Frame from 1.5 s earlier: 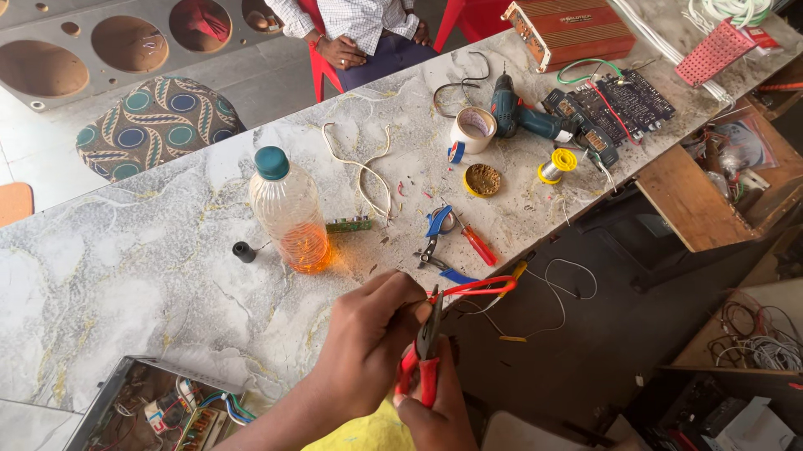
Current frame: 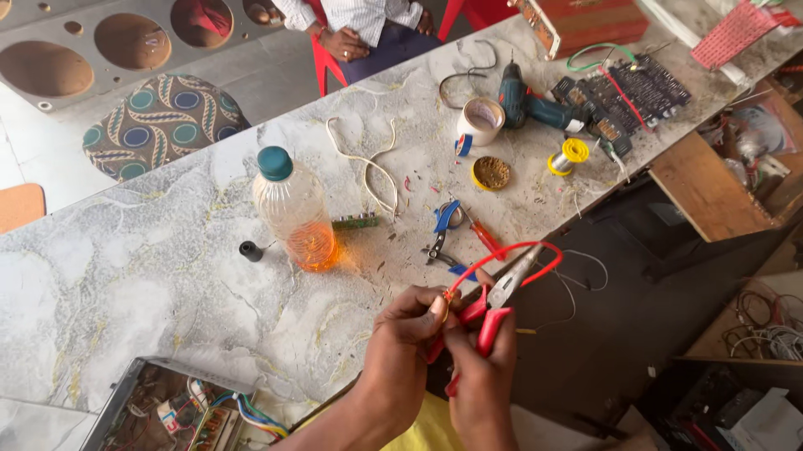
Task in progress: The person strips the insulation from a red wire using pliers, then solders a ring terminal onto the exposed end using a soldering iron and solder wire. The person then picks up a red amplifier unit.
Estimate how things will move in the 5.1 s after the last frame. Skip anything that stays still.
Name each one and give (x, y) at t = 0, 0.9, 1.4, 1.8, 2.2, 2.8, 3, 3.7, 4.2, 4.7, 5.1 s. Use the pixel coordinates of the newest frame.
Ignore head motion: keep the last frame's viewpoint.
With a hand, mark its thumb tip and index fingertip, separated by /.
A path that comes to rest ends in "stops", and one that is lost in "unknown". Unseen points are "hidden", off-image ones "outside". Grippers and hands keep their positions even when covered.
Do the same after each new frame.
red wire: (527, 246) (403, 262) (364, 277) (355, 270) (361, 292) (362, 303) (366, 302) (332, 268) (333, 252) (336, 254) (336, 242)
brass ring terminal: (448, 296) (464, 319) (469, 328) (475, 295) (495, 305) (499, 301) (503, 307) (480, 290) (476, 294) (470, 277) (463, 267)
red-handled long-nose pliers: (489, 307) (507, 306) (516, 309) (467, 357) (468, 347) (465, 348) (462, 350) (448, 340) (447, 330) (441, 336) (436, 320)
left hand: (437, 299)/(448, 302) (451, 315)/(438, 313) (439, 336)/(451, 326) (432, 312)/(445, 305) (435, 324)/(459, 312) (447, 328)/(460, 316) (452, 337)/(461, 322) (434, 330)/(445, 304) (441, 338)/(446, 304) (425, 317)/(441, 288) (426, 303)/(436, 279)
right hand: (449, 314)/(480, 272) (482, 320)/(487, 289) (485, 318)/(494, 294) (452, 362)/(452, 334) (444, 376)/(452, 332) (447, 380)/(450, 339) (438, 363)/(449, 322) (422, 391)/(432, 323) (399, 352)/(420, 315) (410, 385)/(412, 337) (404, 347)/(412, 309)

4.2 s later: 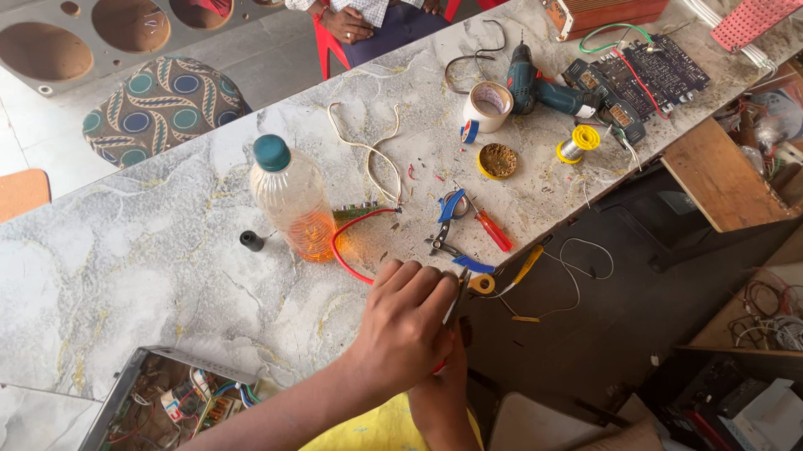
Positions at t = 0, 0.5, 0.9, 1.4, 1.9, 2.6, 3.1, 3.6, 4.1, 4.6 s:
red wire: (334, 241) (337, 243) (338, 230) (352, 213) (357, 226) (347, 232) (360, 221) (470, 307) (521, 288) (525, 241)
brass ring terminal: (481, 284) (475, 267) (468, 256) (461, 238) (449, 252) (443, 262) (452, 244) (516, 237) hidden hidden
red-handled long-nose pliers: (450, 319) (444, 326) (440, 309) (433, 274) (425, 291) (421, 302) (438, 278) (501, 337) (581, 309) (464, 341)
left hand: (444, 329)/(450, 294) (428, 307)/(444, 278) (429, 292)/(440, 269) (445, 309)/(423, 245) (437, 315)/(417, 279) (428, 302)/(409, 277) (435, 285)/(418, 243) (500, 276)/(508, 251) (462, 277)/(462, 286) (435, 266)/(447, 255)
right hand: (402, 341)/(423, 304) (413, 375)/(415, 326) (407, 335)/(416, 298) (430, 282)/(421, 268) (410, 291)/(402, 291) (407, 308)/(400, 305) (426, 290)/(420, 286) (480, 342)/(470, 317) (543, 302)/(539, 305) (445, 369)/(444, 336)

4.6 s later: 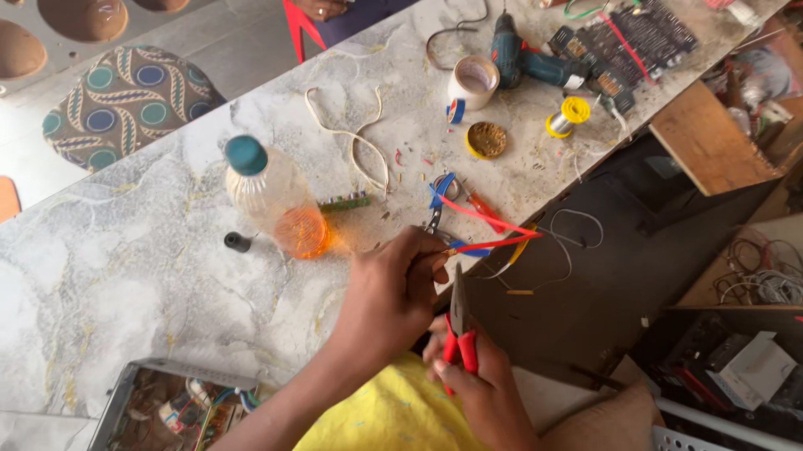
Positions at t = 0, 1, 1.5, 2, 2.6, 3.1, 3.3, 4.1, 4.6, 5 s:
red wire: (517, 233) (452, 237) (464, 232) (450, 214) (377, 148) (342, 173) (361, 186) (363, 178) (484, 205) (492, 278)
brass ring terminal: hidden hidden hidden hidden hidden (378, 274) (394, 276) (413, 252) (507, 180) (531, 248)
red-handled long-nose pliers: (459, 332) (411, 288) (410, 298) (389, 277) (438, 285) (418, 261) stops
looped white wire: (355, 134) (355, 134) (355, 134) (355, 134) (375, 119) stops
left hand: (426, 264)/(438, 252) (388, 278)/(398, 260) (390, 289)/(398, 266) (355, 270)/(368, 253) (376, 209)/(376, 209) (369, 258)/(370, 264) (387, 271)/(387, 272) (389, 248)/(393, 241) (477, 220)/(488, 205) (484, 297)/(507, 265)
right hand: (443, 363)/(439, 328) (407, 311)/(402, 297) (391, 310)/(401, 307) (397, 300)/(389, 282) (426, 297)/(437, 286) (442, 233)/(444, 225) (490, 178)/(492, 162) (490, 184)/(495, 159) (564, 249)/(538, 203) (519, 317)/(542, 259)

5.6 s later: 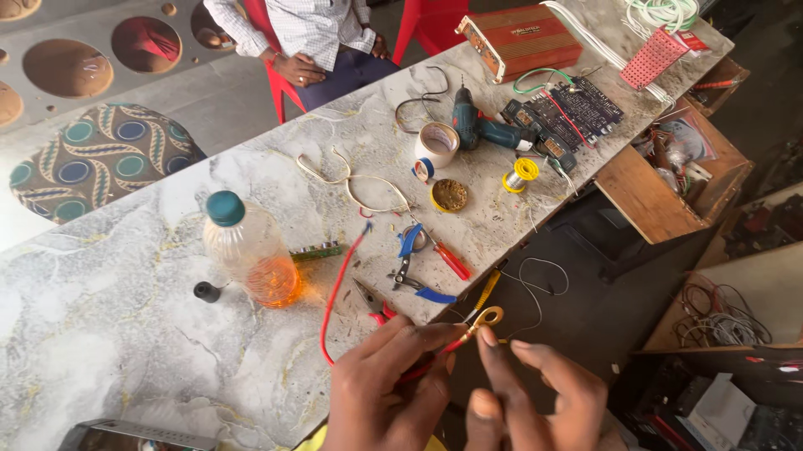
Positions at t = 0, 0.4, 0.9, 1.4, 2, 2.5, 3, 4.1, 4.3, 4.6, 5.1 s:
red wire: (326, 326) (326, 343) (314, 341) (321, 320) (401, 265) (429, 246) (487, 230) (420, 303) (387, 359) (330, 422) (343, 356)
brass ring terminal: (489, 317) (485, 317) (478, 316) (462, 303) (457, 196) hidden hidden (369, 284) (363, 294) (356, 308) (343, 330)
yellow solder spool: (521, 174) (521, 174) (521, 174) (521, 174) (521, 174) (521, 174) (521, 174) (371, 307) (321, 346) (278, 354) (269, 359)
left hand: (440, 370)/(454, 330) (434, 374)/(447, 333) (426, 379)/(445, 328) (418, 352)/(429, 320) (431, 232)/(431, 218) (431, 209)/(440, 191) (477, 192)/(469, 162) (383, 315)/(351, 304) (335, 358)/(303, 345) (289, 367)/(260, 352) (356, 361)/(356, 357)
right hand: (486, 389)/(493, 347) (464, 383)/(483, 329) (487, 401)/(490, 358) (491, 363)/(488, 330) (445, 237)/(456, 212) (449, 245)/(456, 221) (525, 247)/(544, 241) (456, 275)/(454, 268) (445, 286)/(440, 283) (481, 276)/(479, 273) (393, 348)/(395, 314)

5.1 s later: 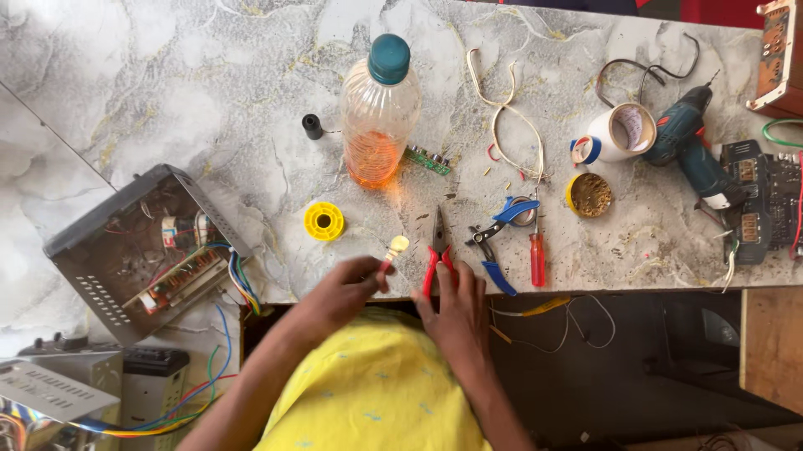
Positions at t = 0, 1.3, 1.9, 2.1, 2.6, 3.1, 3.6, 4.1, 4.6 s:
red wire: (384, 267) (503, 278) (523, 225) (518, 209) stops
brass ring terminal: (398, 244) hidden hidden (440, 274) (444, 275) (444, 275) (424, 273) stops
red-handled long-nose pliers: (439, 254) (512, 216) stops
yellow soldering iron: (547, 306) (547, 306) (547, 306) (547, 306) (547, 306) (553, 328) (572, 385) (491, 341) (479, 334)
left hand: (390, 276)/(391, 271) (434, 262)/(430, 264) (473, 300)/(466, 297) (426, 306)/(426, 289) (381, 257)/(394, 235) (414, 298)/(404, 270) (414, 274)/(398, 259) (415, 277)/(398, 263) (409, 273)/(399, 253)
right hand: (426, 289)/(449, 263) (529, 282)/(511, 266) (494, 276)/(471, 259) (502, 261)/(475, 247) (560, 322)/(566, 311) (547, 329)/(561, 316) (621, 419)/(599, 401) (514, 329)/(499, 341) (504, 325)/(489, 339)

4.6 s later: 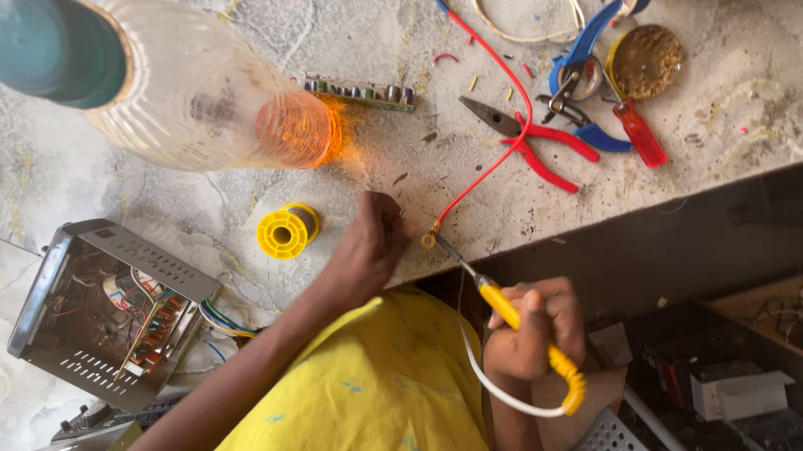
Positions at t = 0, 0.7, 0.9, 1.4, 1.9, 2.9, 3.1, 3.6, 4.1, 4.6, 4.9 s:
yellow soldering iron: (508, 309) (537, 292) (536, 289) (534, 286) (535, 288) (537, 283) (537, 283) (529, 290) (515, 299) (501, 311) (493, 316)
left hand: (412, 236)/(394, 217) (412, 230)/(391, 196) (414, 232)/(391, 200) (412, 231)/(386, 210) (413, 232)/(388, 209) (415, 231)/(390, 211) (416, 232)/(392, 211) (416, 230)/(396, 210) (416, 231)/(396, 211) stops
right hand: (539, 295)/(524, 308) (576, 280)/(555, 297) (575, 277)/(553, 294) (571, 270)/(550, 288) (574, 270)/(553, 288) (574, 266)/(557, 278) (575, 264)/(557, 278) (565, 272)/(552, 284) (549, 285)/(536, 297) (525, 306)/(515, 307) (505, 319)/(504, 320)

